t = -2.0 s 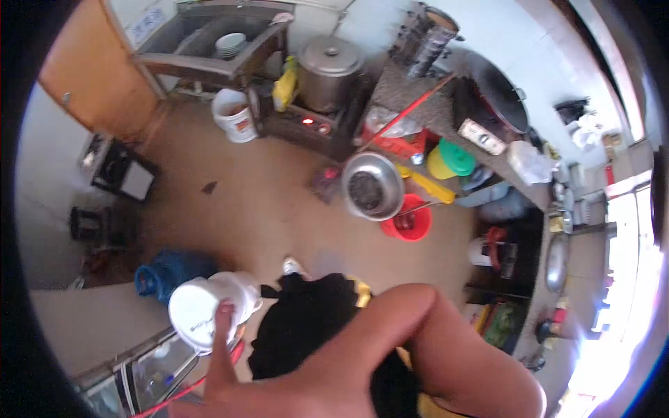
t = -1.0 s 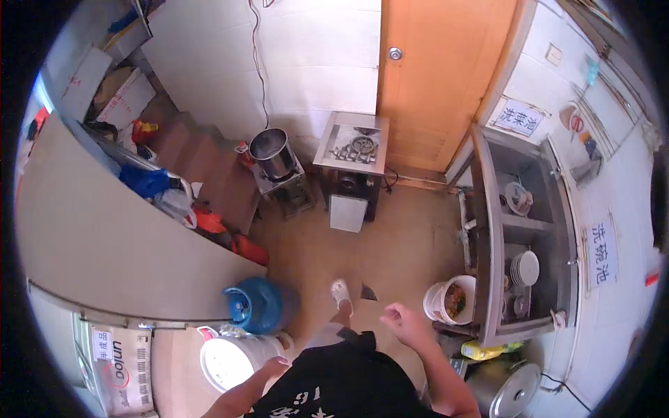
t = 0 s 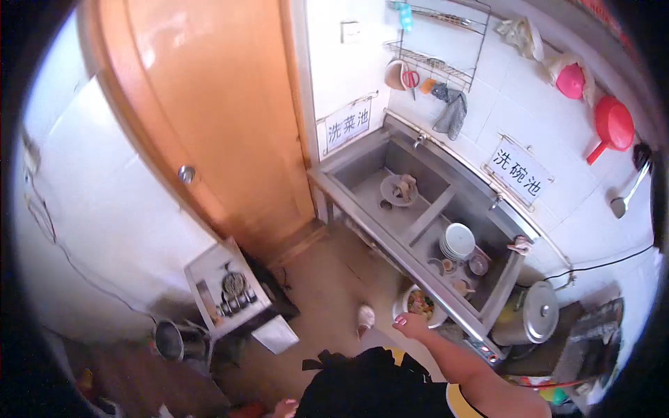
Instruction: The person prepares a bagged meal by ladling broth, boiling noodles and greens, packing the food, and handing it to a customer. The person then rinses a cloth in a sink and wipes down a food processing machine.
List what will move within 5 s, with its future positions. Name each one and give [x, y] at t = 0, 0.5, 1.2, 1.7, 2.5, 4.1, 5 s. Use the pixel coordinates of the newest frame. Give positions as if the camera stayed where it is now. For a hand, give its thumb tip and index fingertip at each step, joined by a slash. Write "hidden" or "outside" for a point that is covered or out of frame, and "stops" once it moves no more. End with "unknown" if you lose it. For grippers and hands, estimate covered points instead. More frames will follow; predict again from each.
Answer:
beige cleaning cloth: [406, 186] [406, 186] [406, 186] [403, 189] [407, 172] [396, 161] hidden
left hand: [296, 400]/[296, 396] [303, 280]/[302, 279] [406, 143]/[407, 141] [423, 138]/[423, 133] [405, 157]/[408, 163] [409, 163]/[409, 167] [405, 146]/[405, 147]
right hand: [392, 325]/[397, 320] [388, 232]/[389, 231] [402, 191]/[404, 195] [400, 191]/[400, 192] [411, 151]/[412, 152] [422, 149]/[426, 149] [404, 145]/[409, 136]

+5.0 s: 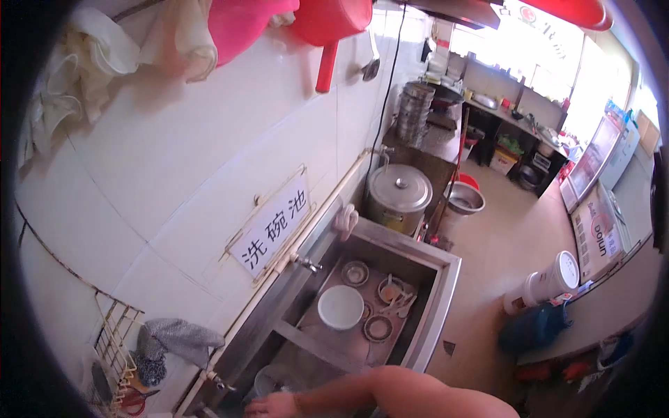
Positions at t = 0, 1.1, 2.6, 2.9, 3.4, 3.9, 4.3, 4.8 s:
beige cleaning cloth: hidden [262, 404] outside outside outside [364, 388] [543, 412] [600, 352]
left hand: [267, 417]/[268, 417] [282, 409]/[279, 412] outside outside outside outside [541, 391]/[536, 401] [583, 358]/[583, 358]
right hand: outside/[249, 414] [268, 405]/[268, 402] [328, 411]/[318, 399] [340, 403]/[327, 397] [367, 413]/[348, 415] [337, 409]/[327, 410] [541, 409]/[535, 416] [586, 363]/[584, 369]

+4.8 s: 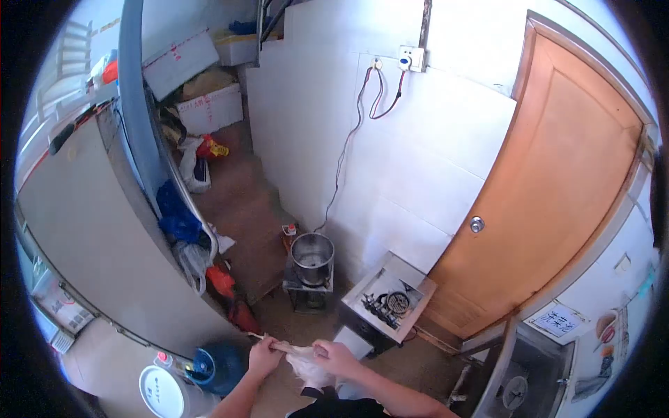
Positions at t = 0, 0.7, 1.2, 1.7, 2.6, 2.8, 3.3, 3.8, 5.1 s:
beige cleaning cloth: [305, 363] [362, 268] [344, 254] [337, 256] [291, 248] [313, 229] [323, 262] [310, 231] [343, 247]
left hand: [283, 349]/[278, 344] [324, 289]/[324, 285] [215, 178]/[212, 170] [188, 178]/[186, 163] [190, 175]/[187, 160] [188, 176]/[186, 161] [192, 176]/[188, 160] [189, 178]/[186, 164] [184, 181]/[183, 168]
right hand: [314, 356]/[315, 347] [366, 258]/[360, 253] [348, 242]/[344, 242] [334, 243]/[336, 248] [290, 246]/[291, 247] [308, 233]/[313, 236] [328, 253]/[336, 252] [310, 234]/[309, 233] [349, 243]/[352, 242]

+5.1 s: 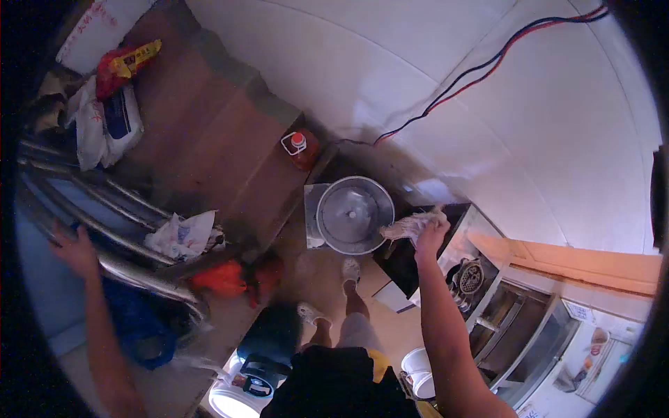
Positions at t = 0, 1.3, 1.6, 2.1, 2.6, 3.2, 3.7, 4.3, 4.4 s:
beige cleaning cloth: [413, 226] [322, 247] [298, 214] [383, 185] [326, 261] [304, 201] [318, 259] [284, 211] [297, 195]
left hand: [77, 225]/[58, 216] [72, 223]/[51, 220] [74, 236]/[54, 227] [74, 222]/[60, 214] [76, 226]/[53, 226] [96, 280]/[77, 280] [94, 292]/[78, 291] [99, 300]/[85, 295] [102, 303]/[88, 298]
right hand: [426, 220]/[427, 213] [335, 262]/[334, 260] [300, 216]/[306, 215] [377, 188]/[382, 187] [347, 235]/[335, 234] [303, 207]/[304, 198] [325, 266]/[324, 261] [287, 217]/[293, 208] [300, 203]/[309, 196]

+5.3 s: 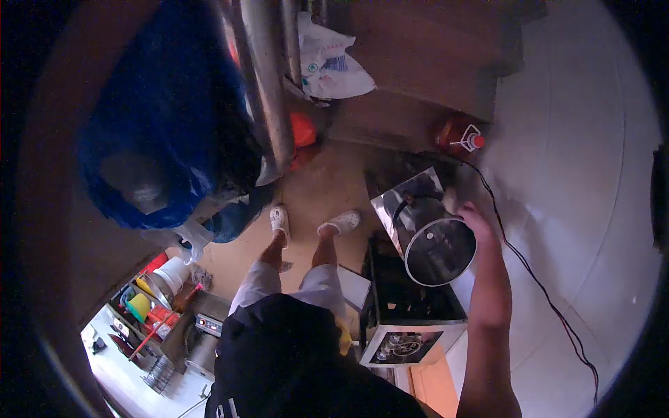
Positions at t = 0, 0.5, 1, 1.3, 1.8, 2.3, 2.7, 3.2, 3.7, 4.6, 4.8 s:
beige cleaning cloth: [452, 201] [391, 284] [382, 320] [385, 363] [339, 357] [305, 318] [294, 357] [275, 290] [296, 281] [405, 321] [447, 294]
right hand: [458, 212]/[459, 212] [410, 278]/[406, 279] [380, 325]/[384, 320] [380, 360]/[388, 357] [334, 361]/[354, 352] outside/[446, 411] unknown

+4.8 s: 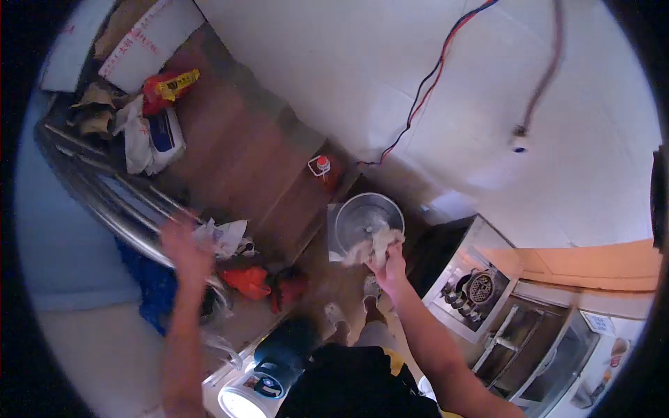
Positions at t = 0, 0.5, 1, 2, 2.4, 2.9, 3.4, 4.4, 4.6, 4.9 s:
beige cleaning cloth: [374, 247] [361, 208] [315, 179] [319, 193] [344, 191] [345, 201] [352, 197] [346, 204] [338, 202] [337, 201]
left hand: [204, 243]/[188, 218] [138, 212]/[122, 196] [135, 215]/[122, 200] [300, 202]/[299, 196] [324, 201]/[325, 198] [342, 201]/[345, 196] [339, 198]/[340, 196] [339, 206]/[340, 198] [336, 210]/[337, 206] [328, 209]/[328, 203]
right hand: [392, 241]/[383, 236] [368, 195]/[363, 192] [314, 178]/[319, 166] [338, 191]/[334, 182] [362, 184]/[361, 182] [355, 205]/[355, 206] [366, 197]/[368, 196] [350, 209]/[349, 209] [335, 207]/[338, 207] [332, 218]/[338, 220]

